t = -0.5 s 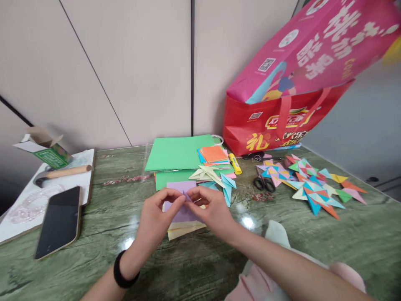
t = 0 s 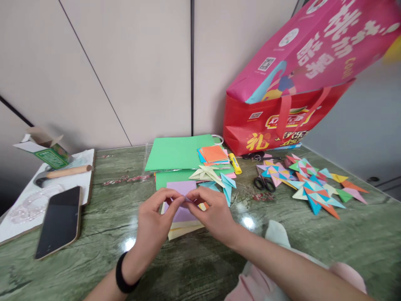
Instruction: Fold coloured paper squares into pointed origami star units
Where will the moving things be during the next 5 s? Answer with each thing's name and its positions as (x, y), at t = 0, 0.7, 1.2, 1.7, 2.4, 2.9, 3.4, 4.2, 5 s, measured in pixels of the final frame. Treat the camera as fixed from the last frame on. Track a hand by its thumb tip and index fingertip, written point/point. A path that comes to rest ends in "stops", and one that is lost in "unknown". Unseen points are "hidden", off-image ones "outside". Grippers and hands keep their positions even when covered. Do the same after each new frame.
folded purple origami unit: (185, 200) (186, 199) (185, 200) (185, 202) (186, 212) (185, 210) (185, 209) (186, 211) (183, 207)
left hand: (183, 198)/(183, 202) (184, 198)/(182, 198) (183, 198)/(184, 202) (186, 201)/(185, 201) (188, 204)/(186, 217) (187, 207)/(189, 216) (188, 206)/(189, 217) (189, 206)/(189, 218) (188, 199)/(187, 200)
right hand: (186, 201)/(186, 204) (185, 202)/(186, 202) (186, 203)/(186, 204) (186, 202)/(190, 196) (187, 199)/(187, 199) (187, 200)/(188, 202) (187, 200)/(187, 204) (188, 198)/(188, 202) (187, 199)/(187, 198)

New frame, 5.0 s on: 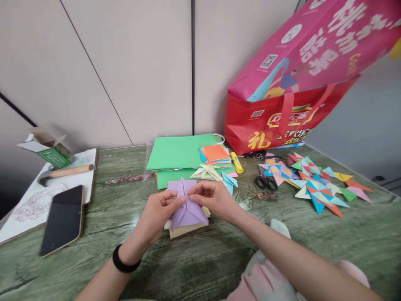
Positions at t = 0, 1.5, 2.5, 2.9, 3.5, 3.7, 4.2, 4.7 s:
folded purple origami unit: (185, 206) (178, 197) (181, 202) (183, 200) (187, 187) (187, 186) (186, 187) (183, 193)
left hand: (189, 198)/(188, 199) (179, 191)/(176, 189) (189, 202)/(181, 195) (191, 209)/(183, 199) (184, 197)/(179, 187) (186, 202)/(180, 196) (182, 200)/(179, 192) unknown
right hand: (189, 198)/(188, 197) (189, 203)/(188, 201) (188, 205)/(189, 203) (187, 208)/(194, 198) (194, 189)/(203, 180) (195, 188)/(205, 185) (194, 191)/(197, 187) (187, 197)/(193, 189)

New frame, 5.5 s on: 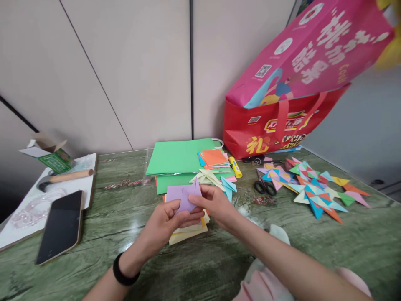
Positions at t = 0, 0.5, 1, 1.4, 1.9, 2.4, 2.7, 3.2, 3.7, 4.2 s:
folded purple origami unit: (190, 199) (193, 204) (192, 207) (195, 203) (186, 196) (185, 199) (186, 201) (183, 205) stops
left hand: (196, 213)/(201, 207) (204, 220)/(205, 221) (204, 222)/(206, 225) (199, 220)/(206, 217) (195, 209)/(198, 209) (184, 194)/(195, 205) (195, 207)/(193, 201) (195, 211)/(191, 206) (191, 205)/(191, 197) (186, 199)/(185, 194)
right hand: (189, 198)/(186, 197) (188, 197)/(195, 205) (186, 200)/(191, 208) (189, 192)/(193, 200) (191, 197)/(197, 201) (194, 190)/(194, 195) (193, 195)/(194, 193) (191, 202)/(189, 196) (188, 210)/(182, 194) (190, 201)/(185, 191)

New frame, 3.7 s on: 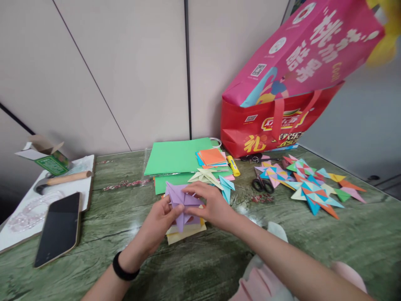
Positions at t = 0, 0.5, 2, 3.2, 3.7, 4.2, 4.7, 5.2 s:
left hand: (188, 205)/(189, 196) (183, 199)/(183, 193) (188, 205)/(189, 207) (183, 197)/(191, 207) (186, 202)/(186, 197) (186, 204)/(184, 222) (186, 203)/(182, 217) (186, 204)/(183, 204)
right hand: (185, 210)/(180, 193) (188, 201)/(182, 190) (191, 202)/(184, 201) (193, 201)/(185, 195) (193, 200)/(184, 195) (186, 196)/(189, 203) (184, 198)/(187, 208) (184, 199)/(188, 208)

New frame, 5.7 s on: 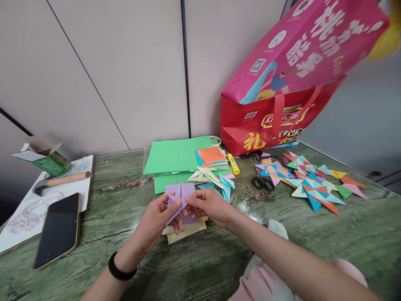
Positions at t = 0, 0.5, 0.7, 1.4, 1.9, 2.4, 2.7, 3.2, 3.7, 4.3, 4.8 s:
folded purple origami unit: (179, 203) (177, 201) (179, 201) (179, 200) (179, 196) (177, 205) (177, 206) (176, 210) (173, 206) (171, 205) (180, 211)
left hand: (185, 201)/(182, 207) (188, 205)/(184, 202) (187, 204)/(184, 203) (186, 202)/(183, 201) (183, 204)/(180, 200) (181, 205)/(177, 211) (182, 203)/(179, 209) (181, 203)/(178, 211) (176, 199)/(174, 206) (176, 199)/(173, 206) (182, 202)/(181, 213)
right hand: (182, 198)/(188, 206) (182, 199)/(186, 204) (182, 202)/(187, 202) (183, 203)/(189, 201) (182, 203)/(190, 205) (182, 211)/(185, 207) (181, 209)/(185, 205) (177, 208)/(188, 208) (173, 216)/(185, 217) (172, 221)/(183, 219) (181, 200)/(188, 205)

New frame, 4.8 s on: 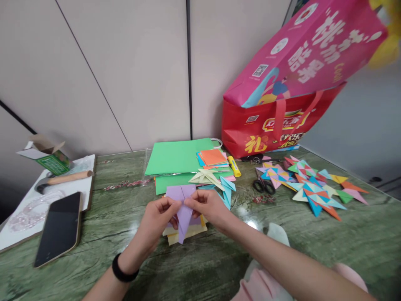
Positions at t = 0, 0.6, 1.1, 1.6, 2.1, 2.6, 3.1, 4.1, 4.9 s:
folded purple origami unit: (184, 211) (177, 202) (176, 200) (227, 180) stops
purple paper square: (182, 203) (182, 203) (182, 203) (182, 203) (182, 207) (180, 202) (181, 189) (181, 201) (180, 202)
left hand: (185, 203)/(183, 214) (176, 197)/(174, 204) (173, 195)/(172, 200) (183, 231)/(186, 205) (182, 231)/(186, 214) (181, 216)/(184, 217) (154, 182)/(166, 185) (177, 199)/(177, 187) (176, 197)/(174, 190)
right hand: (183, 200)/(190, 206) (178, 211)/(187, 214) (177, 213)/(185, 215) (203, 177)/(205, 185) (186, 211)/(181, 209) (182, 208)/(181, 209) (196, 190)/(193, 188) (191, 193)/(187, 190) (190, 195)/(187, 193)

